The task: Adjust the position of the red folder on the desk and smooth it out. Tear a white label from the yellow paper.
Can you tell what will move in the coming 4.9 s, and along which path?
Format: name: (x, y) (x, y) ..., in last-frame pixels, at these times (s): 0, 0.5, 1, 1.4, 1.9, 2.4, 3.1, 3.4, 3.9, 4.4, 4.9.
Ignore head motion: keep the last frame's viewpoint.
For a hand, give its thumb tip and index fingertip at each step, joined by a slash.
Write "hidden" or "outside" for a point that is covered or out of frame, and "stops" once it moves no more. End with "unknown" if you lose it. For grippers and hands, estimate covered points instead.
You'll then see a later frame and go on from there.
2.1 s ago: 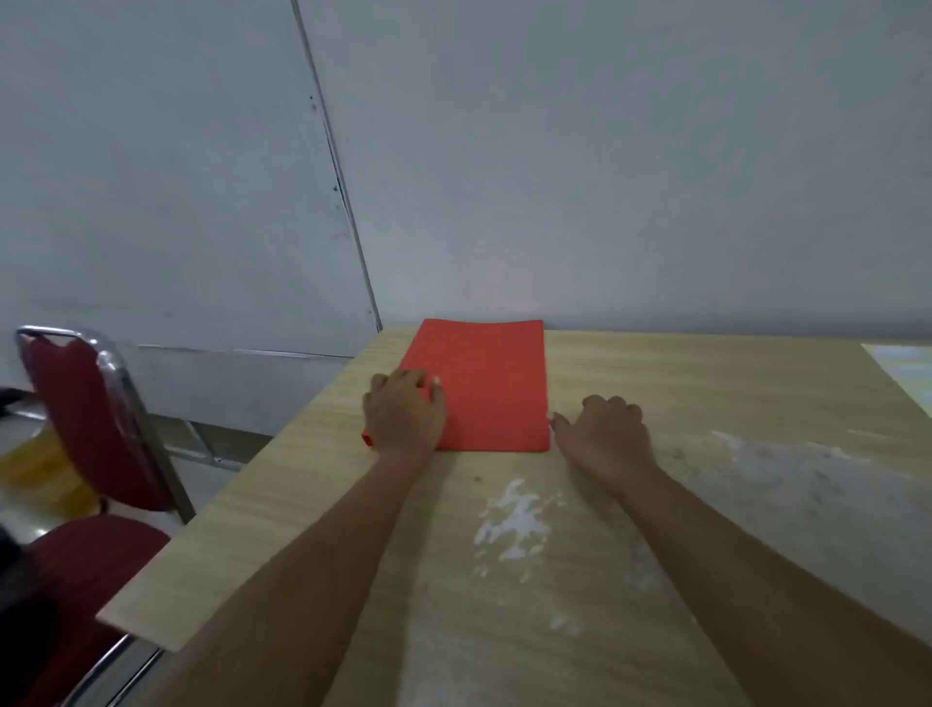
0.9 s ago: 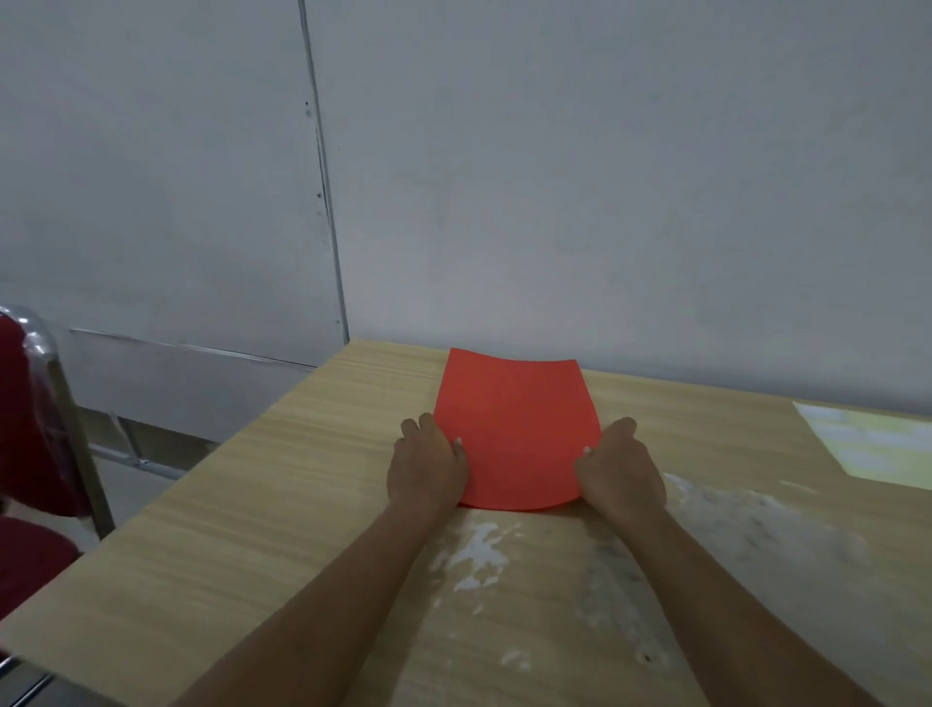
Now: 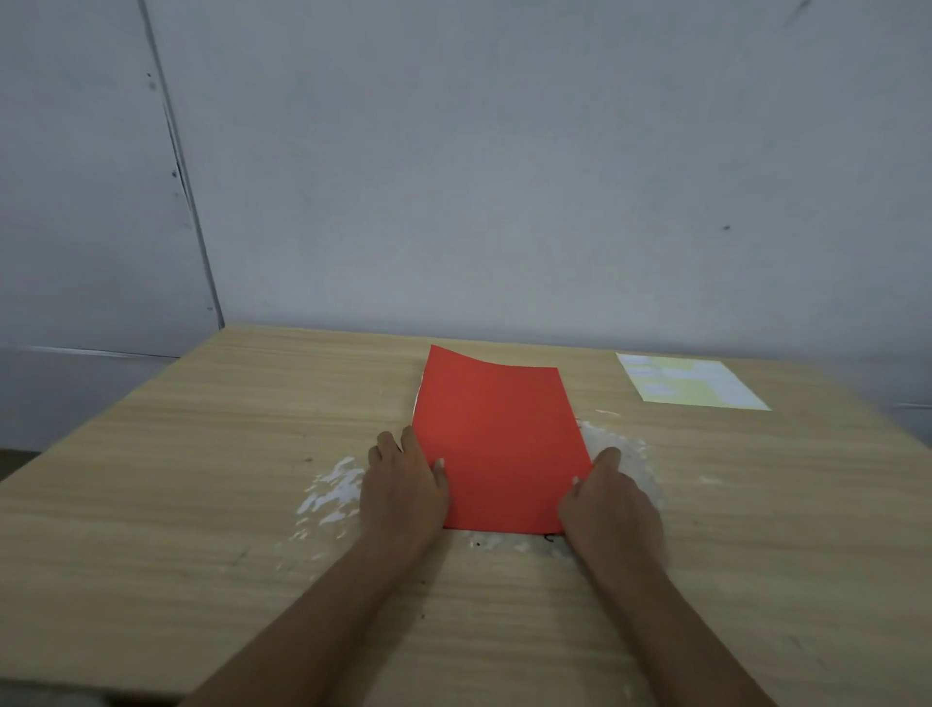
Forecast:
yellow label sheet: (689, 380) (689, 380) (689, 380) (689, 380) (689, 380) (684, 383) (663, 398) (650, 414) (642, 433) stops
white label: (657, 391) (657, 391) (657, 391) (657, 391) (657, 391) (657, 391) (642, 413) (624, 430) (616, 452) stops
left hand: (439, 455)/(410, 428) (450, 449)/(424, 416) (490, 478)/(474, 440) (496, 471)/(480, 450) (614, 414)/(605, 423) (659, 389)/(635, 373) (645, 417)/(621, 393) (625, 433)/(602, 401) (613, 455)/(594, 416) stops
right hand: (583, 476)/(596, 473) (568, 477)/(582, 464) (538, 479)/(559, 444) (551, 468)/(555, 450) (678, 416)/(674, 412) (735, 399)/(768, 401) (716, 413)/(741, 402) (699, 435)/(736, 415) (696, 454)/(730, 441) (694, 455)/(733, 458) (695, 457)/(747, 450)

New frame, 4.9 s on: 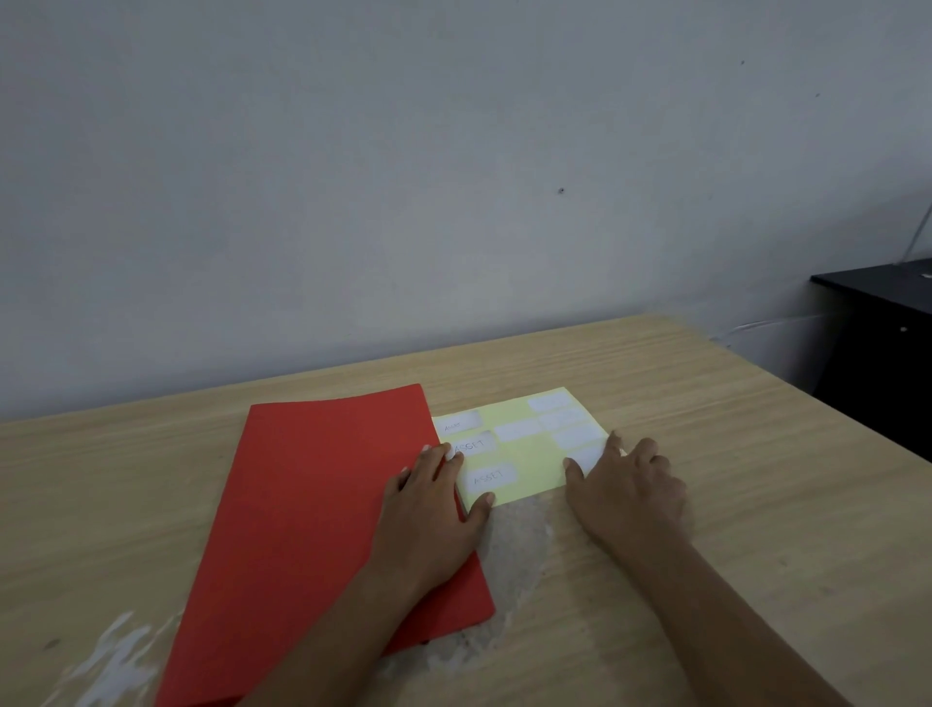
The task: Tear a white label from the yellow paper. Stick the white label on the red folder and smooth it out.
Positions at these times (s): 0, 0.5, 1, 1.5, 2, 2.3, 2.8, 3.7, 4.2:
white label: (492, 477) (492, 478) (488, 479) (490, 478) (489, 473) (487, 445) (413, 428) (382, 409) (382, 411)
left hand: (486, 488)/(460, 443) (488, 489)/(460, 442) (487, 489)/(457, 441) (486, 491)/(457, 442) (486, 492)/(455, 441) (481, 475)/(455, 437) (390, 417)/(388, 426) (366, 404)/(365, 410) (364, 410)/(371, 406)
right hand: (575, 456)/(624, 429) (503, 463)/(510, 442) (502, 459)/(507, 455) (503, 461)/(506, 457) (515, 454)/(511, 458) (518, 431)/(512, 437) (437, 419)/(431, 420) (406, 401)/(404, 390) (406, 405)/(400, 405)

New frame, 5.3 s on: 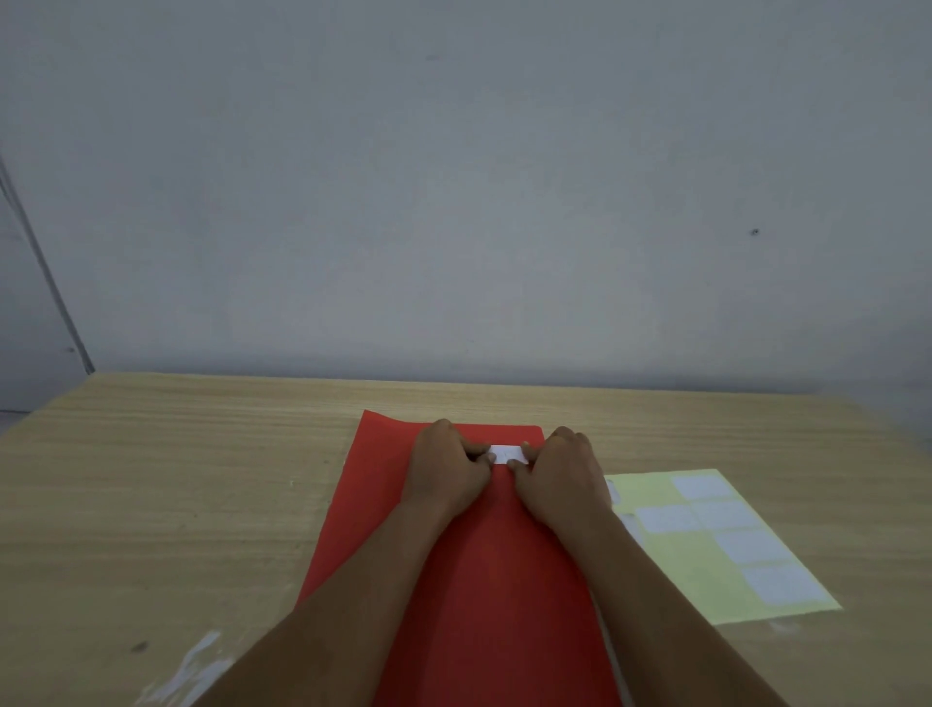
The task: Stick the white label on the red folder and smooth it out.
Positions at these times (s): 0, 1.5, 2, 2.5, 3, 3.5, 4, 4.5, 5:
left hand: (493, 449)/(488, 441) (495, 458)/(484, 469) (479, 452)/(463, 478) (479, 449)/(466, 467) (480, 449)/(473, 467) (480, 448)/(471, 469) (480, 448)/(474, 466) (481, 448)/(466, 472) (481, 450)/(463, 470)
right hand: (516, 451)/(528, 446) (510, 466)/(507, 443) (529, 463)/(528, 450) (524, 456)/(530, 438) (518, 448)/(523, 449) (516, 447)/(522, 441) (519, 446)/(523, 442) (522, 450)/(531, 442) (538, 449)/(526, 446)

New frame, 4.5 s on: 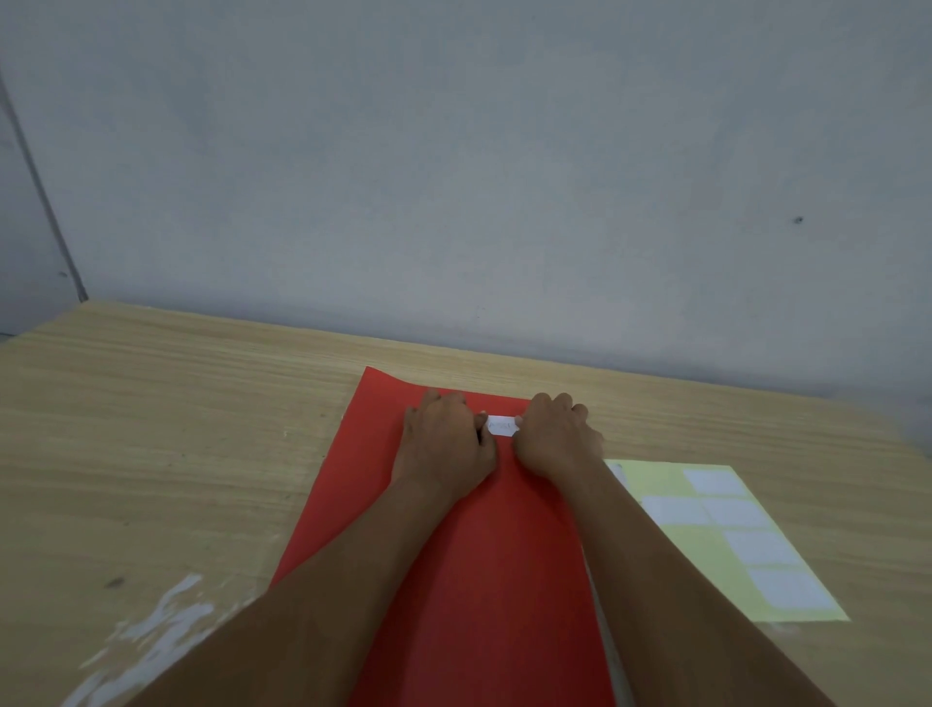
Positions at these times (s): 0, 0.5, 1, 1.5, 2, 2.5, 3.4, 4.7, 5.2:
left hand: (486, 417)/(468, 439) (486, 419)/(465, 438) (485, 419)/(469, 441) (486, 418)/(476, 433) (485, 418)/(468, 440) (486, 419)/(467, 429) (485, 419)/(467, 435) (485, 424)/(469, 433) (502, 432)/(478, 445)
right hand: (527, 424)/(536, 417) (544, 424)/(533, 419) (530, 426)/(526, 422) (518, 424)/(525, 424) (527, 419)/(536, 414) (531, 433)/(538, 416) (523, 421)/(523, 424) (527, 437)/(522, 416) (518, 438)/(516, 416)

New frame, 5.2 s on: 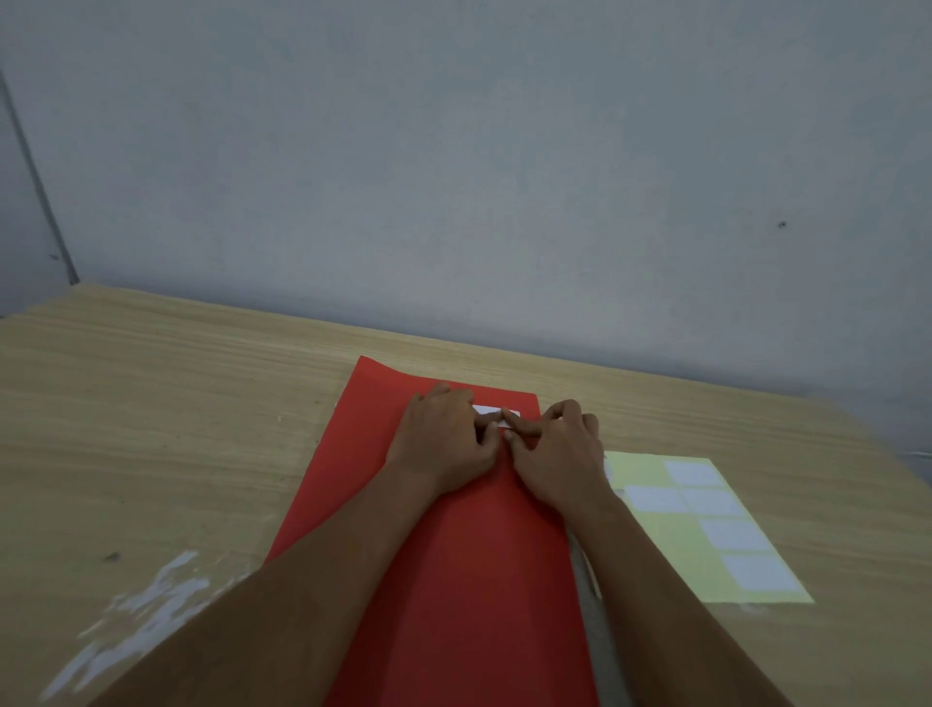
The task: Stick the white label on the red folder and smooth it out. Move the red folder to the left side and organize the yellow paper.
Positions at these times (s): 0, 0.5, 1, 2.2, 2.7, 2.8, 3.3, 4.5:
red folder: (430, 518) (430, 518) (430, 518) (430, 518) (441, 512) (439, 509) (414, 489) (240, 394)
white label: (497, 415) (497, 415) (497, 415) (497, 415) (498, 420) (498, 423) (475, 412) (281, 326)
left hand: (493, 422)/(469, 434) (491, 424)/(464, 437) (484, 412)/(463, 427) (480, 414)/(450, 437) (407, 453)/(401, 431) (385, 475)/(371, 432) (344, 499)/(320, 446) (134, 388)/(119, 357)
right hand: (508, 428)/(506, 408) (511, 436)/(509, 414) (515, 431)/(513, 406) (514, 437)/(526, 417) (512, 500)/(545, 486) (503, 530)/(543, 505) (449, 544)/(494, 498) (240, 415)/(280, 388)

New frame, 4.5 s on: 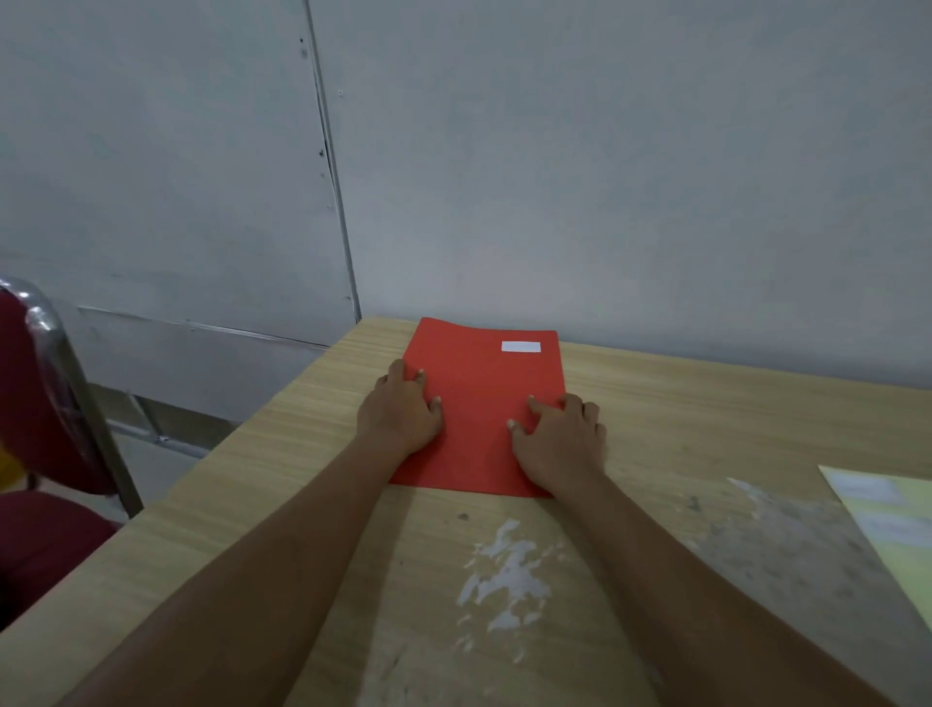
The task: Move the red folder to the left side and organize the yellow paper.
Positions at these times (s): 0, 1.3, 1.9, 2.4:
red folder: (484, 404) (454, 394) stops
left hand: (437, 396)/(419, 373) (814, 570)/(773, 500) outside/(884, 497) outside/(891, 432)
right hand: (518, 420)/(537, 399) (923, 562)/(910, 513) outside outside

